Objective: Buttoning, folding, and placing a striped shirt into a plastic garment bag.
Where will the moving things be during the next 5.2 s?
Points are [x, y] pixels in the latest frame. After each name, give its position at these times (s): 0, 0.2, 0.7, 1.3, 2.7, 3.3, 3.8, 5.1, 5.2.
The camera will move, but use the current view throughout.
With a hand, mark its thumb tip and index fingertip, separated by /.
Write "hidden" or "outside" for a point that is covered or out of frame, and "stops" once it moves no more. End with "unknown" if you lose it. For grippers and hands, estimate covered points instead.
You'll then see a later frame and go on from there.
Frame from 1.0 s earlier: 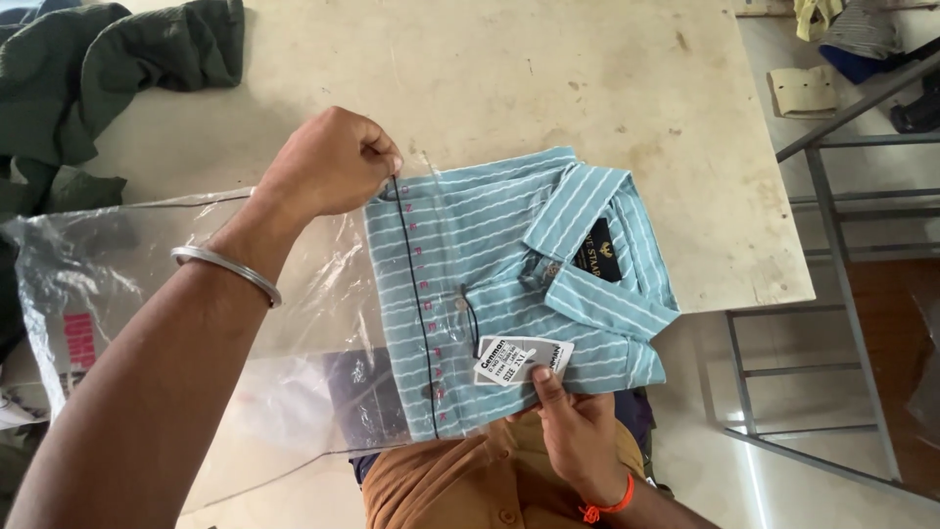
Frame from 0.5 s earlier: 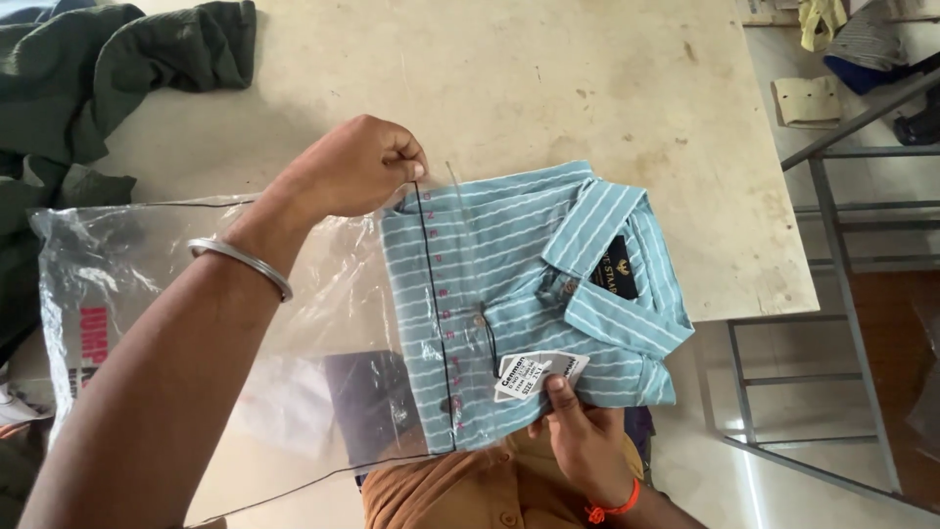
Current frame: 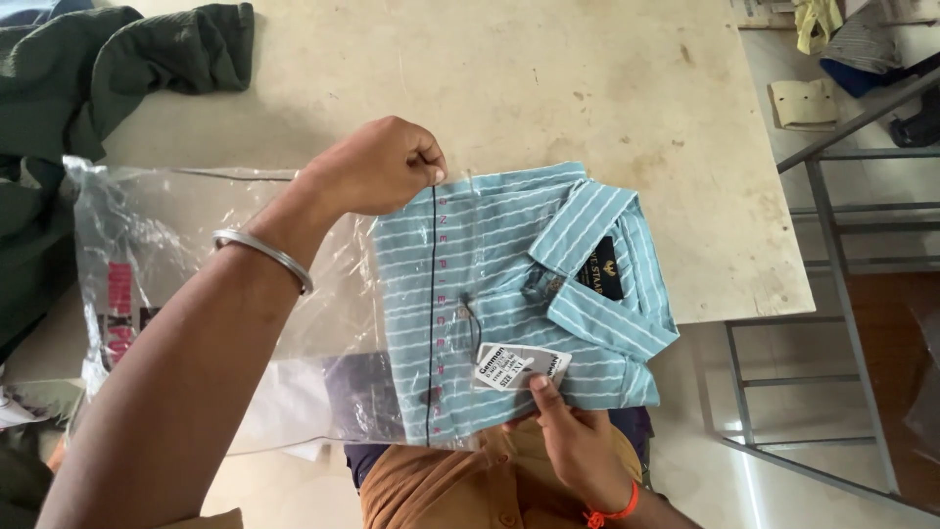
folded light blue striped shirt: [519, 298] [511, 292] [522, 276] [526, 270] [513, 260] [493, 274] [589, 264] [584, 242] [579, 240]
clear plastic garment bag: [279, 309] [282, 271] [271, 245] [281, 254] [250, 266] [251, 278] [409, 159] [378, 147] [374, 145]
left hand: [437, 174]/[437, 176] [447, 167]/[447, 167] [440, 416]/[427, 323] [430, 394]/[442, 371] [409, 418]/[411, 368] [438, 380]/[455, 382] [471, 329]/[464, 330] [565, 220]/[540, 120] [566, 228]/[541, 119]
right hand: [541, 379]/[524, 370] [519, 370]/[501, 365] [529, 356]/[520, 336] [528, 354]/[516, 339] [635, 406]/[633, 385] [387, 158]/[372, 126] [562, 118]/[566, 103] [604, 153]/[590, 119] [598, 149]/[586, 102]

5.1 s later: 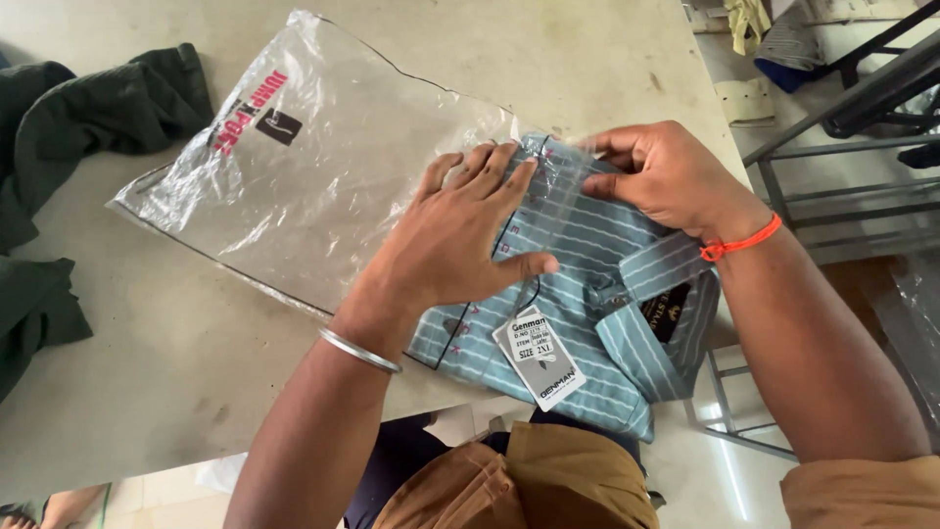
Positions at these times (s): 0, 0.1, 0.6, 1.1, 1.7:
folded light blue striped shirt: [573, 279] [568, 278] [558, 271] [573, 217] [577, 217]
clear plastic garment bag: [352, 191] [348, 189] [357, 175] [504, 57] [499, 73]
left hand: [555, 263]/[522, 159] [558, 272]/[524, 158] [549, 251]/[518, 168] [456, 232]/[438, 142] [434, 171]/[445, 159]
right hand: [587, 188]/[570, 152] [580, 184]/[565, 135] [566, 177]/[549, 156] [638, 135]/[639, 121] [641, 164]/[666, 109]

